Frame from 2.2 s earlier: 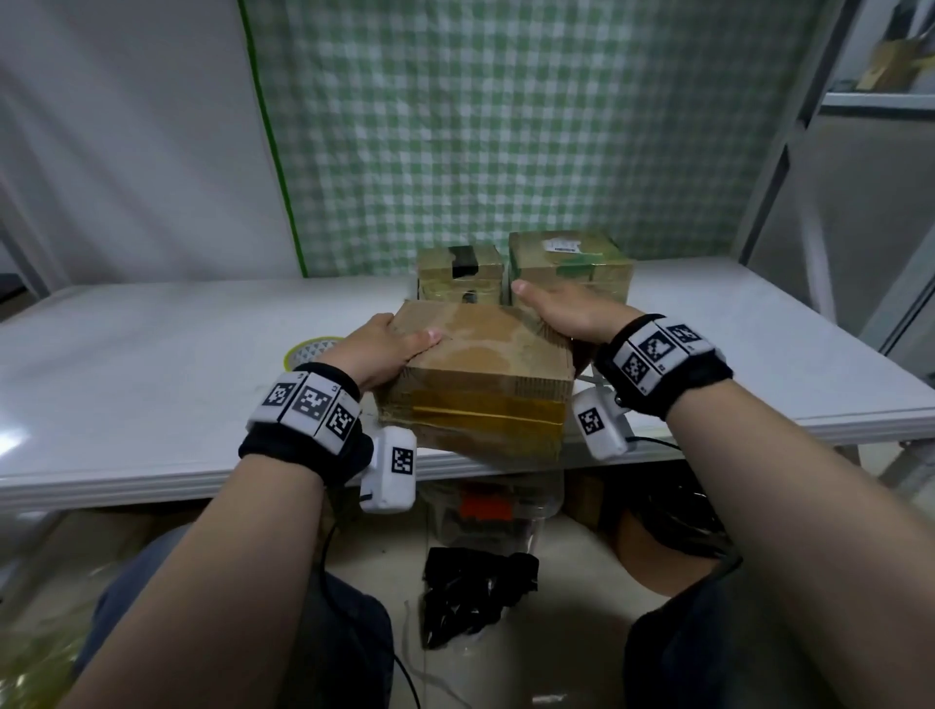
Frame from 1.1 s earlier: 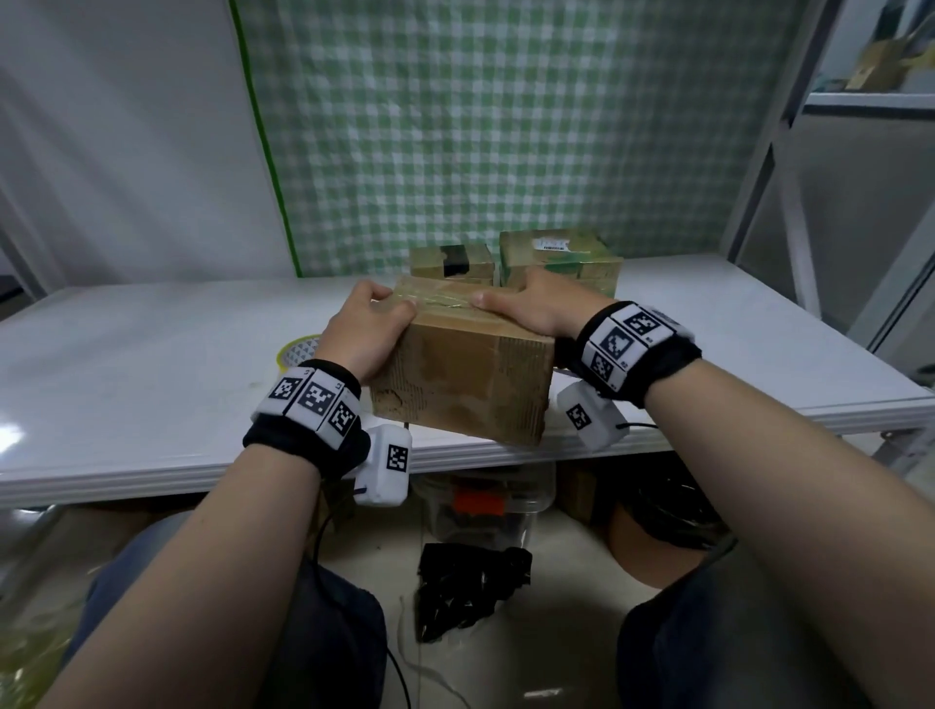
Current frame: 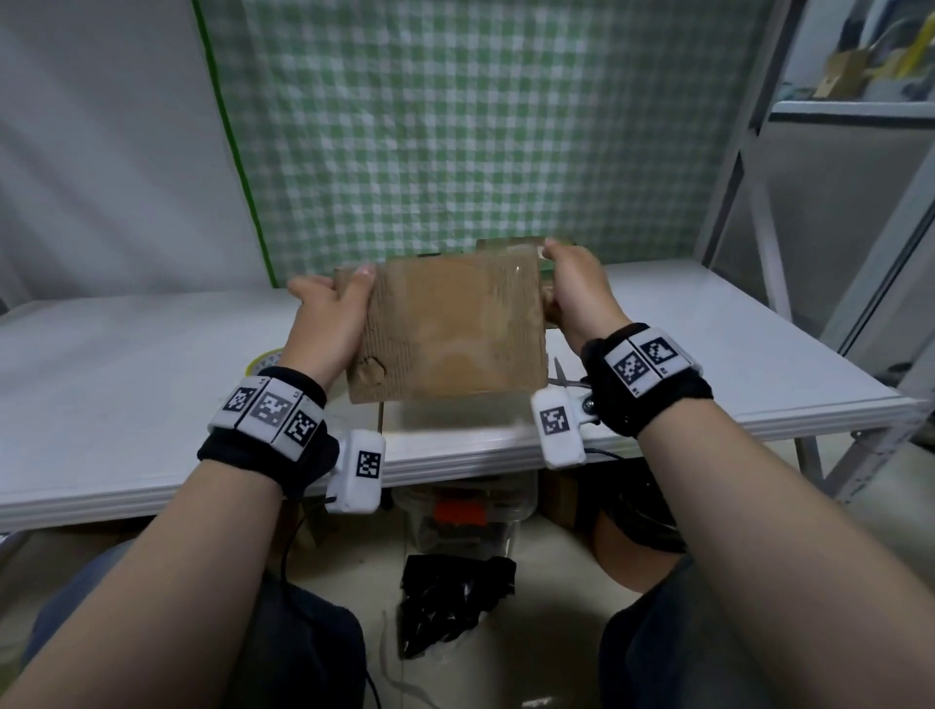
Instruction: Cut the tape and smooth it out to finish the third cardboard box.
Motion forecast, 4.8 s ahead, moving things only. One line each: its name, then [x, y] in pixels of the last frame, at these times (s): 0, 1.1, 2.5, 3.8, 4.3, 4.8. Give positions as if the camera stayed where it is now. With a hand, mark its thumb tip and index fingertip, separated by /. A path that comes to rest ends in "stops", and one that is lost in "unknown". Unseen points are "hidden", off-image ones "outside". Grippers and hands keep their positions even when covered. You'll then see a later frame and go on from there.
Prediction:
brown cardboard box: [447, 325] [457, 357] [398, 346] [391, 337] stops
yellow tape roll: [267, 363] [267, 363] [308, 385] [447, 357] [440, 376] [408, 376]
left hand: [364, 260]/[337, 285] [397, 350]/[363, 323] [306, 401]/[304, 389] [455, 339]/[424, 314] [461, 342]/[456, 325] [431, 323]/[449, 337]
right hand: [540, 240]/[529, 255] [499, 279]/[482, 284] [427, 358]/[438, 329] [451, 296]/[465, 313] [450, 310]/[465, 320] [425, 307]/[438, 317]

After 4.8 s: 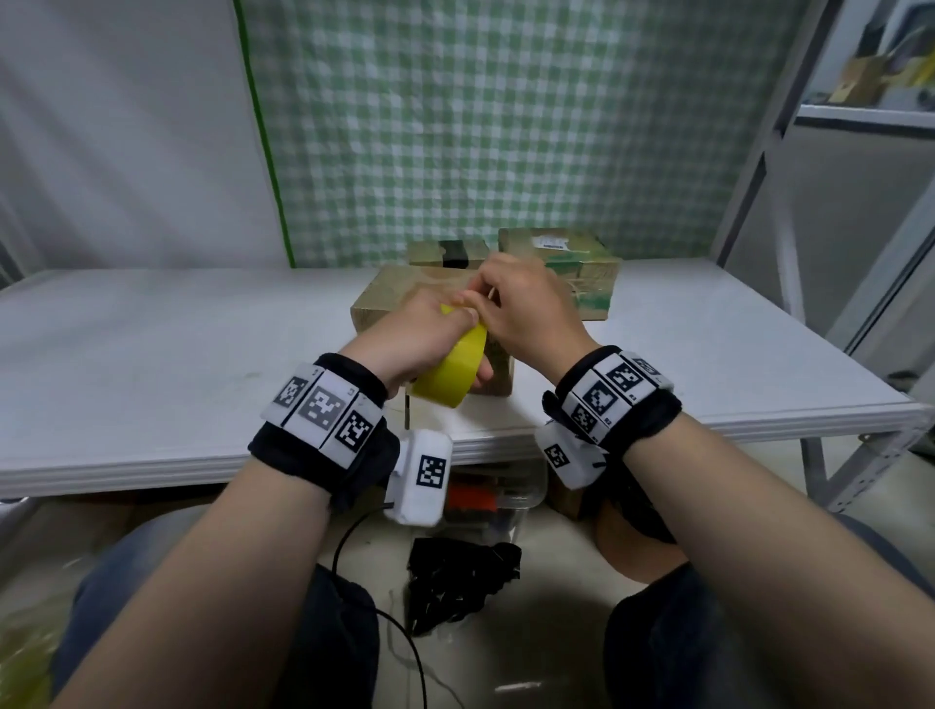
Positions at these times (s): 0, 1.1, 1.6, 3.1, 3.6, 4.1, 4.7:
yellow tape roll: [453, 358] [473, 328] [488, 346] [465, 345] [469, 354] [484, 350] [474, 370]
left hand: [472, 308]/[487, 322] [510, 304]/[466, 237] [497, 310]/[462, 256] [483, 300]/[450, 264] [482, 301]/[492, 299] [503, 306]/[485, 283] [490, 316]/[461, 277]
right hand: [463, 292]/[475, 303] [473, 289]/[477, 291] [483, 280]/[483, 291] [498, 268]/[494, 281] [490, 270]/[518, 234] [498, 252]/[514, 266] [502, 223]/[512, 233]

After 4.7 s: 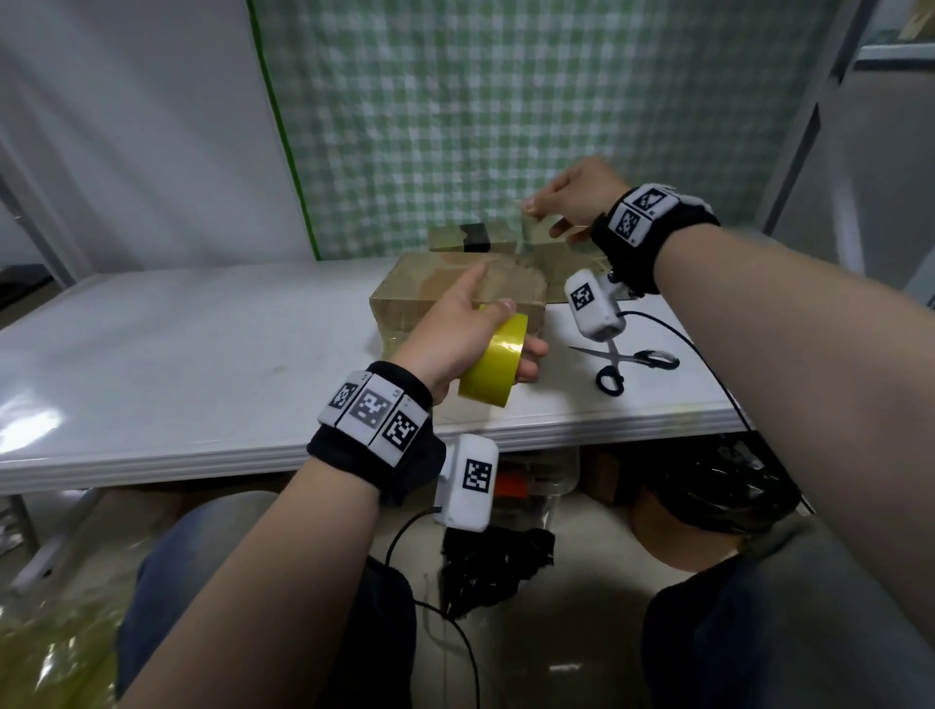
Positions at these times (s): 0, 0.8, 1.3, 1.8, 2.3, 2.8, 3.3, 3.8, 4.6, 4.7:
yellow tape roll: [494, 358] [497, 350] [488, 368] [486, 382] [487, 381] [492, 391] [491, 405] [495, 393] stops
black-handled scissors: [617, 360] [617, 360] [617, 360] [617, 360] [617, 360] [617, 360] [617, 360] [638, 370] [653, 311] [638, 332]
left hand: [509, 302]/[479, 262] [502, 301]/[489, 287] [501, 308]/[513, 316] [501, 332]/[499, 305] [504, 332]/[496, 297] [509, 336]/[509, 350] [508, 349]/[506, 355] [509, 347]/[491, 334] [512, 343]/[510, 348] [512, 344]/[511, 348]
right hand: [522, 202]/[533, 213] [512, 250]/[536, 255] [522, 254]/[540, 280] [523, 259]/[518, 279] [495, 309]/[503, 284] [487, 308]/[509, 264] [488, 290]/[524, 226] [605, 367]/[644, 361] [588, 328]/[588, 320] [597, 350]/[592, 345]

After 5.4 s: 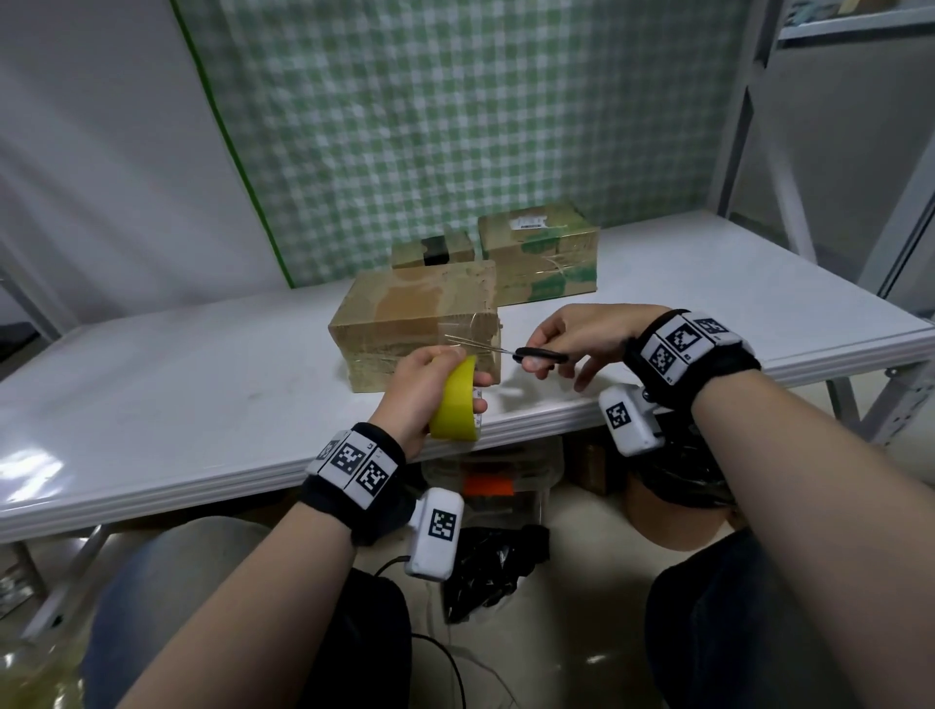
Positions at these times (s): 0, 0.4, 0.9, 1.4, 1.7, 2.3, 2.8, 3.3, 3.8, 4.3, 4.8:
yellow tape roll: [456, 399] [452, 402] [422, 413] [419, 411] [438, 399] [443, 398] [425, 394] [432, 383] [426, 387] [460, 349] [466, 351]
black-handled scissors: [511, 351] [515, 352] [517, 350] [524, 371] [555, 285] [552, 342] stops
left hand: [464, 349]/[467, 357] [464, 353]/[468, 368] [440, 360]/[447, 379] [438, 360]/[443, 379] [453, 347]/[454, 352] [455, 351]/[455, 356] [429, 344]/[430, 352] [445, 349]/[436, 340] [438, 349]/[428, 341] [472, 323]/[459, 299] [458, 303]/[432, 291]
right hand: [521, 370]/[527, 370] [525, 374]/[534, 367] [527, 381]/[540, 355] [529, 397]/[534, 374] [539, 305]/[559, 295] [517, 292]/[517, 281] [445, 340]/[476, 310] [461, 333]/[475, 301] [456, 356]/[477, 302] [454, 296]/[465, 308] [464, 265]/[471, 275]

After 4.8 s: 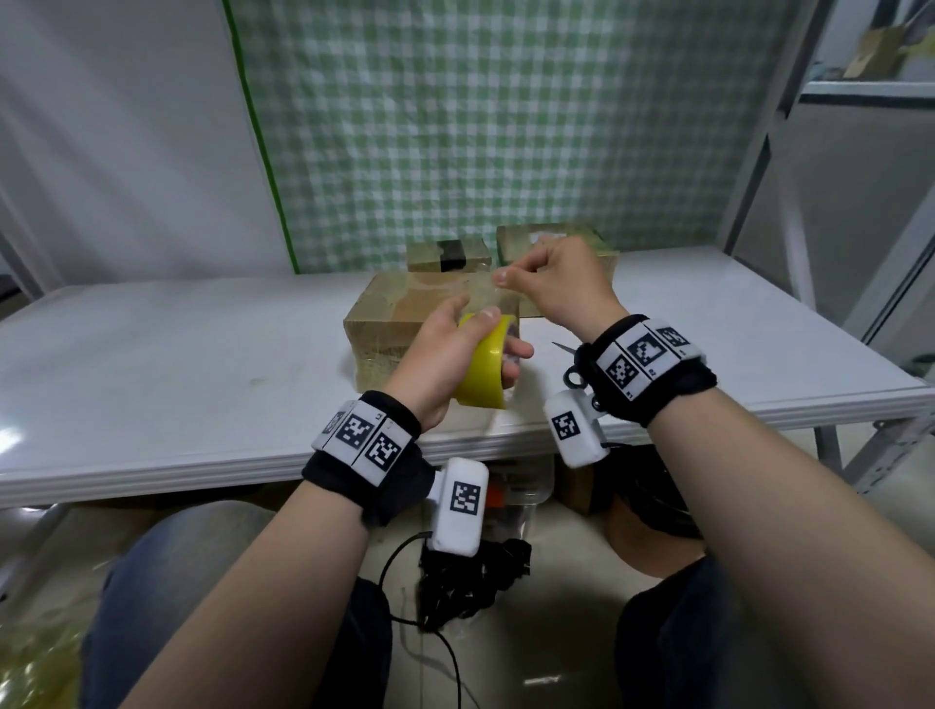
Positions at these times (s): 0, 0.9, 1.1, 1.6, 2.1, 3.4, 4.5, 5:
brown cardboard box: [424, 325] [424, 325] [424, 325] [424, 325] [424, 325] [435, 330] [453, 336] [452, 335]
yellow tape roll: [485, 360] [470, 377] [470, 378] [476, 385] [473, 386] [471, 382] [489, 250] [499, 267]
left hand: [489, 312]/[459, 295] [490, 329]/[455, 299] [485, 326]/[455, 298] [492, 334]/[463, 311] [489, 337]/[459, 309] [396, 356]/[372, 344] [462, 299]/[453, 287] [461, 298]/[459, 284]
right hand: [495, 273]/[501, 284] [490, 224]/[509, 234] [477, 238]/[494, 244] [481, 266]/[500, 268] [483, 249]/[513, 219] [496, 294]/[527, 307] [502, 219]/[490, 250] [485, 229]/[532, 284]

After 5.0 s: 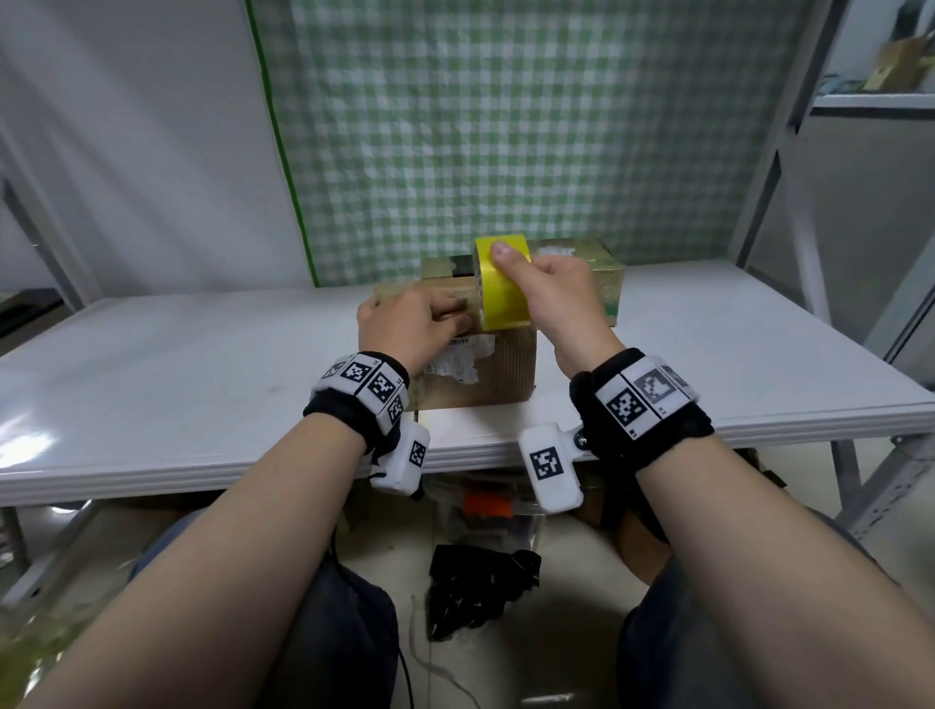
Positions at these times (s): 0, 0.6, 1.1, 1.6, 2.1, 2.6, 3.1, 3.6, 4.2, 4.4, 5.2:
brown cardboard box: [460, 346] [456, 341] [451, 332] [465, 348] [461, 357] [460, 355] [460, 353] [457, 348] [458, 344] [461, 342] [470, 323]
yellow tape roll: [503, 282] [507, 357] [505, 337] [506, 261] [494, 267] [501, 285] [502, 302] [510, 324] [507, 373] [508, 370] [525, 265]
left hand: [468, 311]/[468, 298] [460, 319]/[468, 297] [409, 331]/[379, 329] [425, 317]/[396, 296] [477, 334]/[466, 325] [480, 339]/[468, 324] [474, 332]/[466, 319] [471, 330]/[465, 318] [466, 330]/[465, 314] [436, 342]/[403, 278] [418, 309]/[398, 271]
right hand: [489, 246]/[534, 298] [500, 307]/[537, 338] [510, 282]/[506, 309] [530, 271]/[526, 275] [489, 280]/[492, 288] [505, 282]/[497, 312] [505, 263]/[522, 311] [514, 275]/[520, 318] [495, 335]/[509, 357] [502, 335]/[516, 357] [560, 241]/[522, 281]

